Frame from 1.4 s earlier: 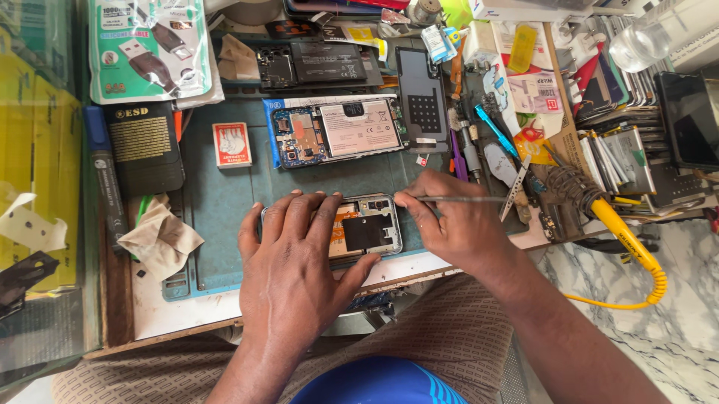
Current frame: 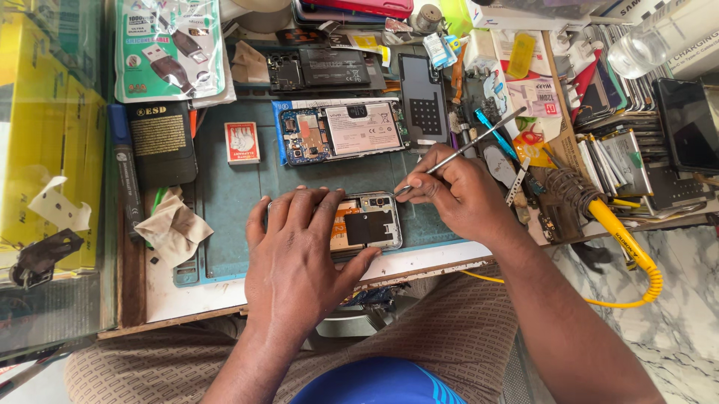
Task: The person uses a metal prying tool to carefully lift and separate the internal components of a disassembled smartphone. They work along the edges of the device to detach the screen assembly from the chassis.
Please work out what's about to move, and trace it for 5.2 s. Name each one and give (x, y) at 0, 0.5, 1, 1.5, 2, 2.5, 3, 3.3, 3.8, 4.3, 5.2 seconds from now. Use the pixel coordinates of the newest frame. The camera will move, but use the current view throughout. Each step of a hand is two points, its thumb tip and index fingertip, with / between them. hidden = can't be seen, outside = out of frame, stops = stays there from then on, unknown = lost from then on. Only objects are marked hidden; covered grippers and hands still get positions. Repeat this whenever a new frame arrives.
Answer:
metal prying tool: (462, 150) (456, 146) (459, 235) (474, 228) (494, 268) (495, 271) (492, 275) (494, 272) (506, 269) (509, 260) (454, 253)
phone chassis with orange flex cable: (342, 224) (341, 224) (340, 223) (341, 231) (352, 229) (352, 227) (356, 224) (359, 223) (377, 219) (383, 222) (364, 219)
left hand: (372, 253)/(333, 194) (372, 252)/(331, 193) (371, 252)/(331, 192) (375, 259)/(337, 197) (374, 249)/(344, 193) (365, 260)/(349, 190) (365, 259)/(351, 195) (367, 259)/(357, 194) (395, 256)/(384, 180) (383, 261)/(390, 181) (326, 258)/(293, 235)
right hand: (415, 175)/(417, 179) (411, 174)/(415, 179) (403, 208)/(411, 199) (441, 222)/(445, 214) (441, 250)/(446, 243) (446, 250)/(450, 245) (446, 253)/(452, 246) (449, 253)/(454, 247) (459, 251)/(460, 242) (472, 243)/(467, 231) (416, 240)/(431, 222)

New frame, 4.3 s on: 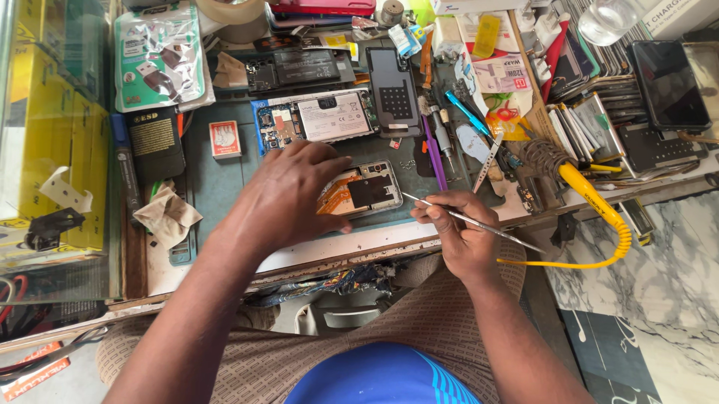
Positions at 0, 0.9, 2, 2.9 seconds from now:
metal prying tool: (472, 222) (420, 220) (387, 190) (407, 175)
phone chassis with orange flex cable: (346, 193) (332, 194) (335, 190) (355, 165)
left hand: (348, 229)/(349, 155) (298, 231)/(270, 213) (320, 235)/(281, 161) (322, 233)/(293, 163)
right hand: (435, 209)/(433, 199) (385, 212)/(395, 192) (353, 230)/(363, 180) (373, 210)/(387, 161)

